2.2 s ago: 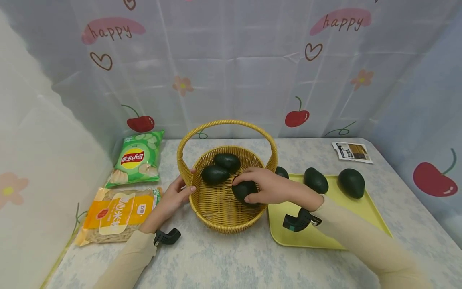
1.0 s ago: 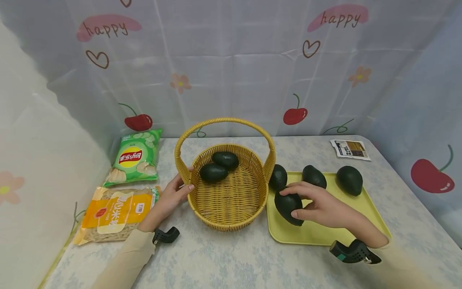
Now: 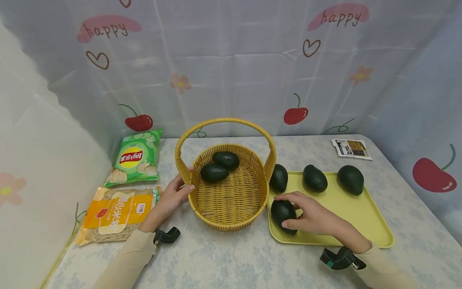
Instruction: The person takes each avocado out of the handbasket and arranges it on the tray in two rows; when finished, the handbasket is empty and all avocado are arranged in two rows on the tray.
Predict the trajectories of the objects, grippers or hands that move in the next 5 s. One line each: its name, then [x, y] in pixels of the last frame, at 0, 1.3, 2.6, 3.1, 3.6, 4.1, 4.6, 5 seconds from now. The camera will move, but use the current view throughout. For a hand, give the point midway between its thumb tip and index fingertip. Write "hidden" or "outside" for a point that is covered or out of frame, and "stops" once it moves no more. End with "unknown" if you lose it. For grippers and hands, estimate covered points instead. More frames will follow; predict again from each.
right hand: [280, 211] [285, 209] [285, 194] [238, 180] [223, 163] stops

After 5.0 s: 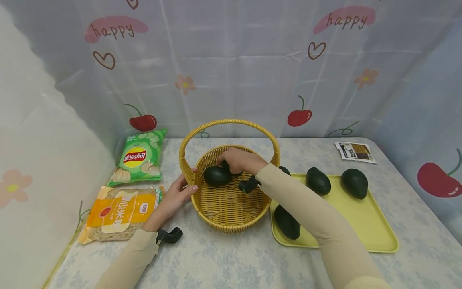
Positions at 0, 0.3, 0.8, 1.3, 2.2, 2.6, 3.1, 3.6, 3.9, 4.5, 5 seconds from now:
dark green avocado: [229, 167] [230, 167] [233, 169] [243, 179] [298, 198] [323, 197] [335, 214] [333, 222] stops
right hand: [227, 166] [227, 166] [230, 171] [241, 185] [291, 202] [317, 200] [330, 212] [331, 216] [332, 215] [331, 215] [334, 212]

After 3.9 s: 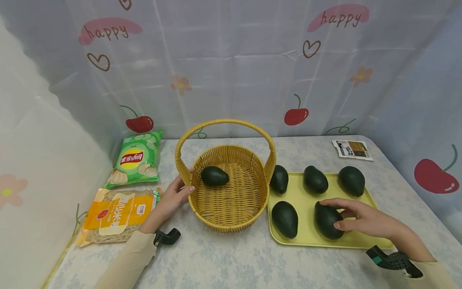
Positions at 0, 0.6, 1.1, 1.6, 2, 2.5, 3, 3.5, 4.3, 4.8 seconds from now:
right hand: [329, 213] [328, 213] [331, 210] [325, 193] [282, 187] [226, 179] [210, 172] [210, 179] [209, 182] [215, 181]

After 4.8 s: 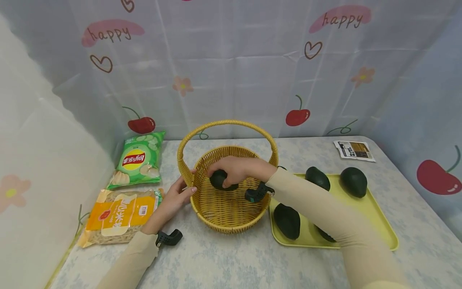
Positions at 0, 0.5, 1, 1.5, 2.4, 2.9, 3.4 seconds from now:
dark green avocado: [223, 180] [245, 191] [292, 189] [345, 194] [376, 220] [379, 221] [381, 219]
right hand: [217, 182] [241, 194] [287, 191] [340, 192] [372, 216] [376, 215] [377, 211]

